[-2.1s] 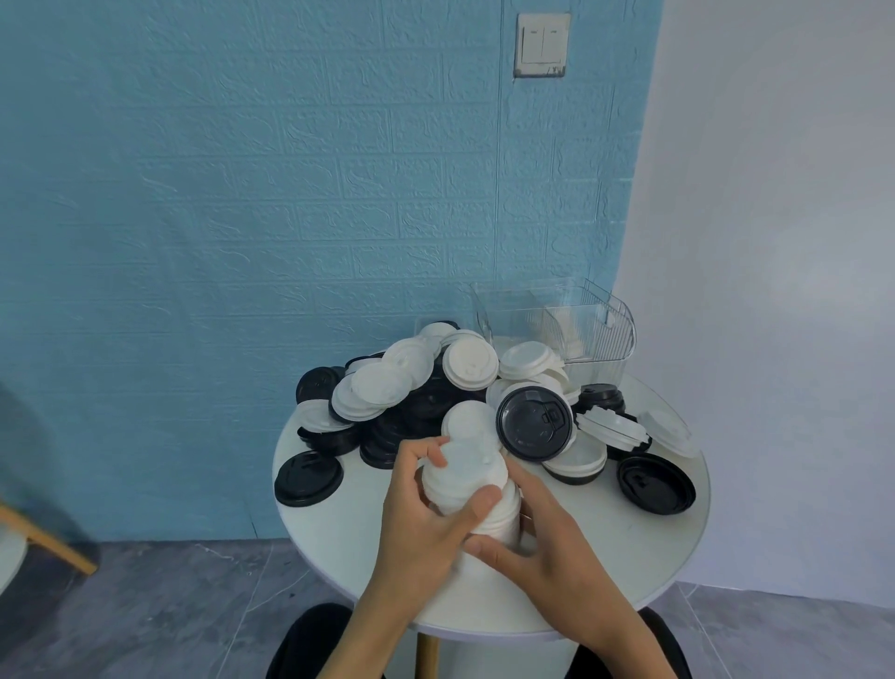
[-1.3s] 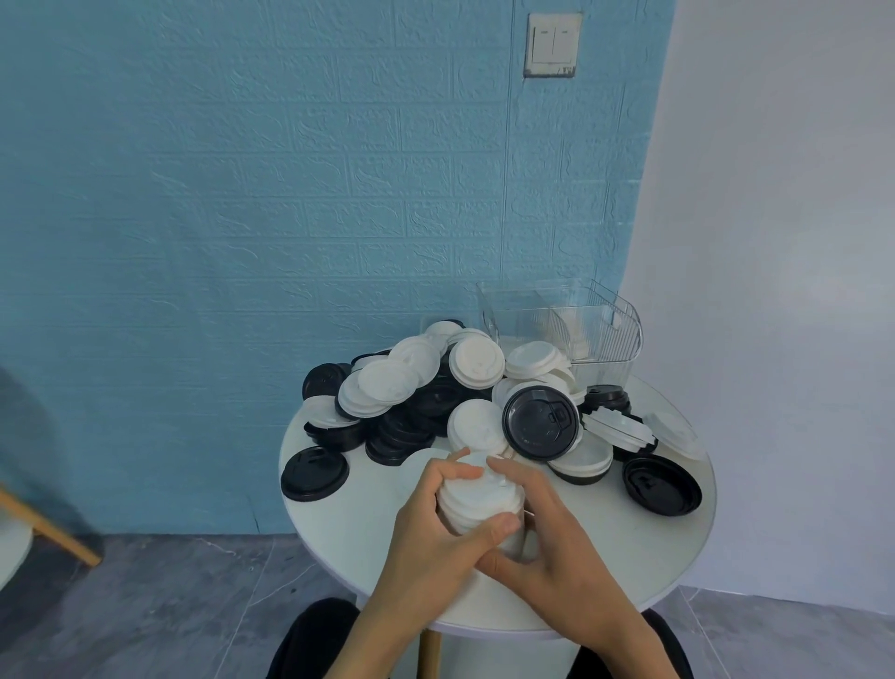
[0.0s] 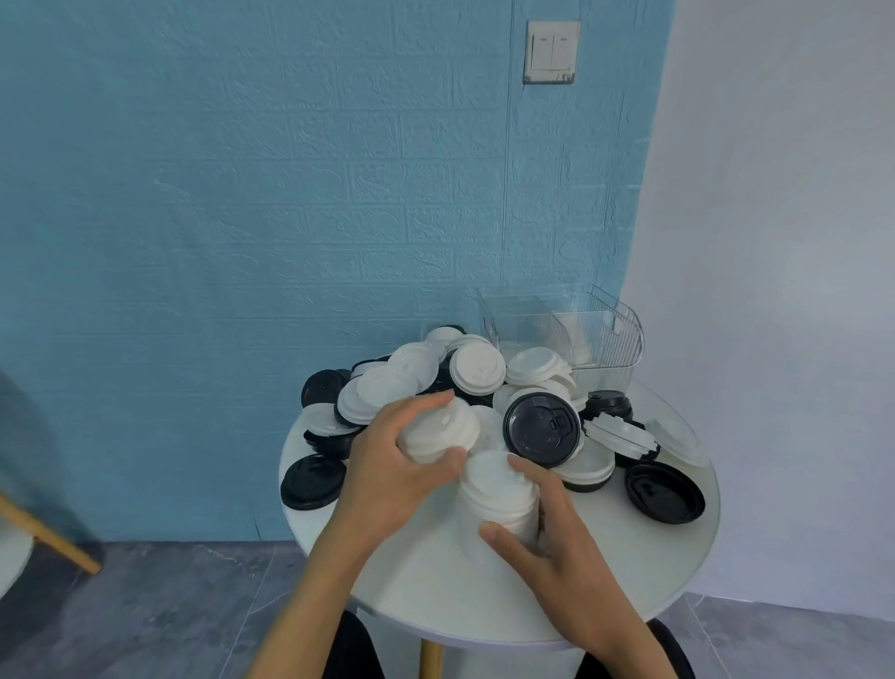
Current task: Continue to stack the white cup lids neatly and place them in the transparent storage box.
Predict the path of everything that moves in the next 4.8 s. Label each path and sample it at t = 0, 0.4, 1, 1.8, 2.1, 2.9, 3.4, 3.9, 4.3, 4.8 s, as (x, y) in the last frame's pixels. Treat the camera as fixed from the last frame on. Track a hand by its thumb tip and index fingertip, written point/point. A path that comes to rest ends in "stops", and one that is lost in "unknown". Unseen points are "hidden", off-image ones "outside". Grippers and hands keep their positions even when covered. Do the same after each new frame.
tall stack of white cup lids: (499, 501) (505, 516) (492, 506) (490, 503) (489, 494) (517, 491) stops
small bunch of white cup lids: (439, 428) (494, 468) (487, 474) (490, 485) hidden hidden hidden hidden hidden hidden
black cup lid: (541, 428) (541, 428) (541, 428) (541, 428) (541, 428) (550, 426) (535, 407) (411, 487) (424, 515) (424, 515)
left hand: (462, 454)/(455, 395) (516, 501)/(520, 437) (510, 510)/(503, 451) (518, 512)/(503, 462) (469, 417)/(464, 406) (545, 444)/(559, 385) (523, 409)/(527, 371) (420, 476)/(419, 448) (477, 472)/(481, 408) (485, 453)/(479, 401)
right hand: (484, 533)/(507, 463) (485, 527)/(513, 447) (469, 533)/(498, 434) (469, 535)/(493, 450) (464, 528)/(498, 448) (490, 532)/(524, 452) stops

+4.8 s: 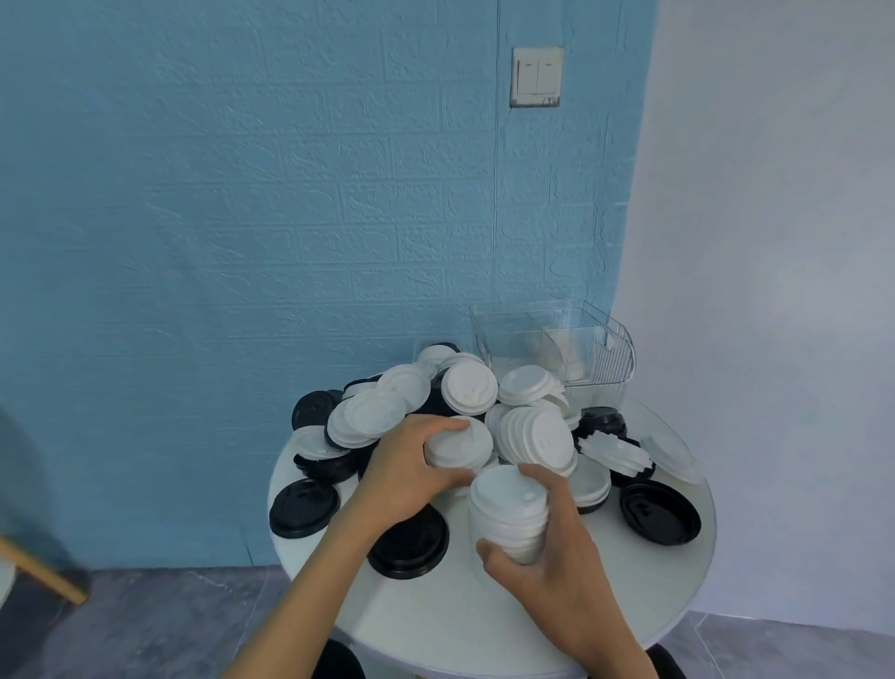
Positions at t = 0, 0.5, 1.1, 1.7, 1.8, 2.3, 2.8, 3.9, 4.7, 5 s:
tall stack of white cup lids: (508, 514) (509, 513) (510, 530) (519, 504) (525, 502) (526, 502) (526, 503) (521, 504) (524, 511) (522, 501)
small bunch of white cup lids: (459, 445) (455, 430) (495, 494) hidden hidden hidden hidden hidden hidden hidden
small bunch of white cup lids: hidden (451, 494) (461, 486) (468, 481) (473, 479) (467, 464) (462, 481) (479, 450) (508, 449) (516, 470)
left hand: (478, 476)/(470, 422) (473, 470)/(466, 403) (516, 540)/(525, 477) (485, 491)/(498, 454) (491, 502)/(506, 454) (479, 501)/(489, 417) (463, 518)/(482, 440) (508, 455)/(502, 402) (558, 483)/(492, 429) (563, 511)/(511, 470)
right hand: (482, 557)/(515, 475) (482, 556)/(517, 474) (475, 553)/(516, 454) (488, 549)/(531, 474) (490, 550)/(534, 471) (492, 550)/(536, 470) (492, 549)/(536, 471) (494, 549)/(531, 467) (478, 546)/(552, 435) (477, 549)/(541, 441)

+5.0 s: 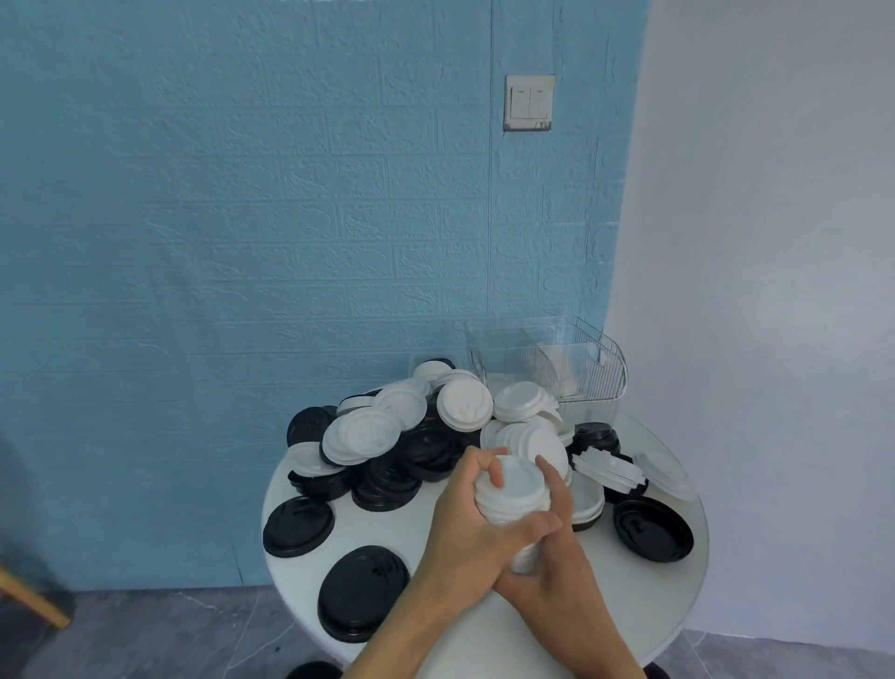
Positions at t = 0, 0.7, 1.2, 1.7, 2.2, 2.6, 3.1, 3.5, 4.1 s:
tall stack of white cup lids: (516, 518) (511, 518) (512, 505) (552, 298) (554, 280) (548, 309) (548, 314) (554, 323) (562, 327)
left hand: (557, 528)/(505, 487) (547, 520)/(539, 481) (525, 482)/(503, 455) (553, 248)/(538, 241) (554, 240)/(543, 239) (547, 274)/(536, 275) (544, 273)/(535, 279) (546, 292)/(540, 292) (535, 307)/(537, 306)
right hand: (472, 567)/(535, 458) (476, 572)/(520, 468) (515, 557)/(512, 458) (560, 244)/(558, 234) (565, 240)/(558, 238) (555, 273)/(551, 273) (553, 278)/(550, 278) (559, 293)/(554, 291) (551, 310)/(562, 292)

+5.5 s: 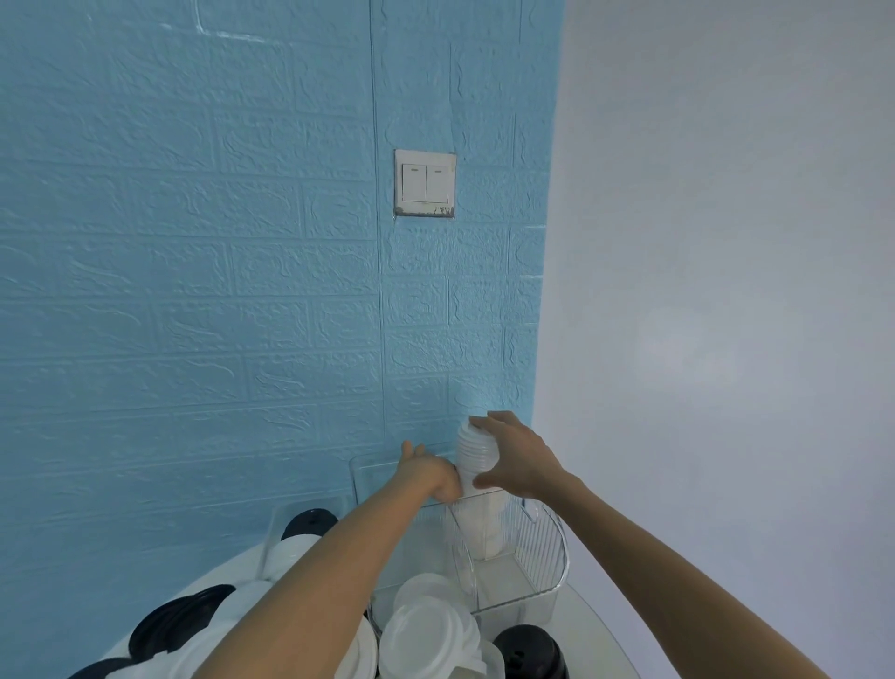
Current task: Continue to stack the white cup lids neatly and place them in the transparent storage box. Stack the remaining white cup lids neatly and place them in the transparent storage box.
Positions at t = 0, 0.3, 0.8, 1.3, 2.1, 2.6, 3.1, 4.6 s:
tall stack of white cup lids: (478, 461) (478, 461) (473, 459) (449, 463) (465, 466) (464, 463) (469, 469) (469, 469)
left hand: (445, 479)/(444, 462) (446, 487)/(446, 464) (448, 477)/(447, 450) (419, 460)/(417, 430) (447, 470)/(448, 436) (437, 473)/(442, 431) (429, 443)/(414, 403) outside
right hand: (471, 487)/(473, 416) (470, 486)/(472, 416) (469, 494)/(464, 423) (449, 493)/(437, 428) (463, 491)/(455, 429) (460, 485)/(474, 403) (435, 446)/(463, 383) outside

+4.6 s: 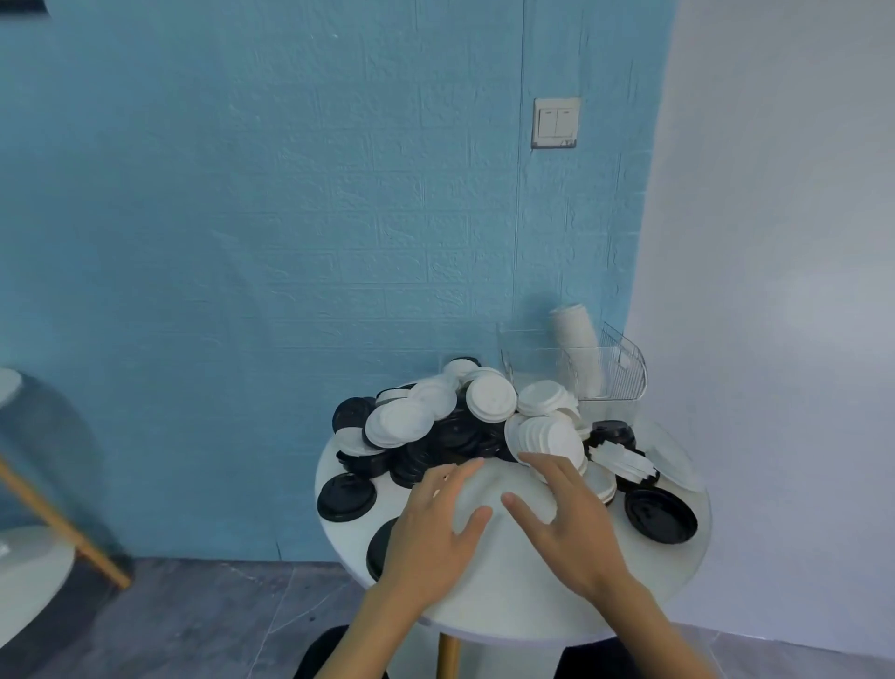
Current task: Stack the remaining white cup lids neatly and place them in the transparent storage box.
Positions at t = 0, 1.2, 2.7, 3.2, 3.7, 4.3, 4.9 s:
short stack of white cup lids: (675, 466) hidden (513, 534) (513, 520) (495, 530) (501, 547) (501, 540)
small bunch of white cup lids: (559, 441) (559, 441) (559, 441) (555, 440) (539, 475) (504, 535) hidden
left hand: (487, 502)/(480, 454) (495, 501)/(494, 472) (488, 492)/(492, 465) (542, 534)/(532, 480) (535, 581)/(508, 474) (533, 575)/(521, 491) (530, 580)/(534, 520)
right hand: (506, 495)/(515, 454) (665, 437)/(666, 427) (488, 564)/(484, 503) (537, 445)/(557, 406) (511, 502)/(529, 443) (488, 556)/(481, 526) (597, 464)/(597, 435)

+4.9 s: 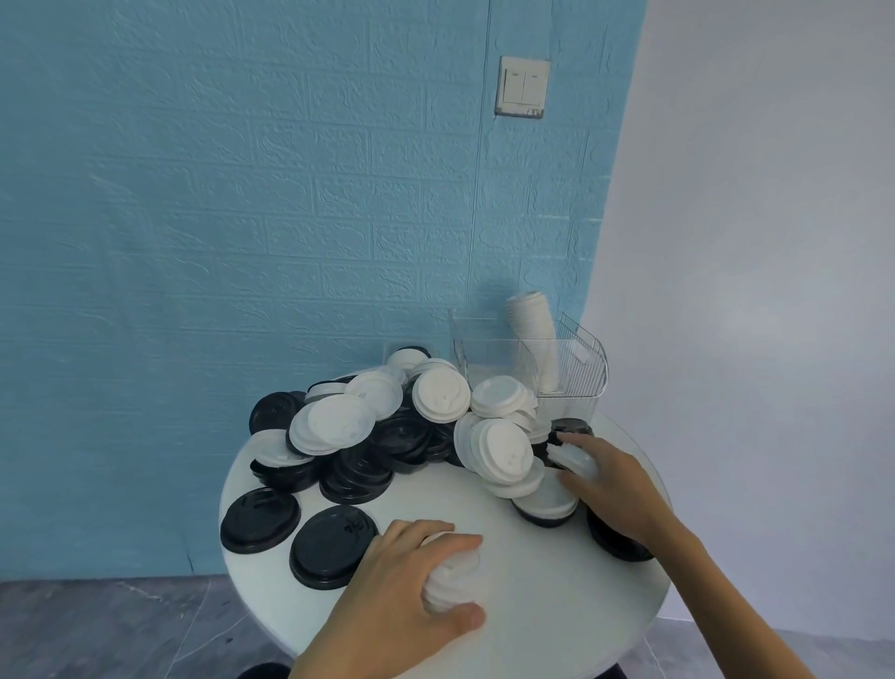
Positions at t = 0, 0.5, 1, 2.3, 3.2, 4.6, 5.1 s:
short stack of white cup lids: (453, 577) (457, 573) (438, 565) (450, 564) (447, 555) (441, 549) (438, 554)
small bunch of white cup lids: (572, 459) (502, 499) (442, 533) (408, 500) hidden hidden hidden
white cup lid: hidden (440, 478) (440, 478) (440, 478) (436, 477) (449, 465) (437, 501)
left hand: (487, 622)/(492, 545) (491, 616)/(468, 503) (492, 584)/(446, 474) (435, 542)/(399, 449) (468, 594)/(466, 534) (471, 590)/(440, 519) (471, 583)/(423, 464)
right hand: (558, 471)/(558, 437) (492, 517)/(475, 473) (456, 548)/(434, 500) (427, 607)/(440, 540) (433, 486)/(432, 443) (466, 470)/(444, 438) (462, 484)/(448, 463)

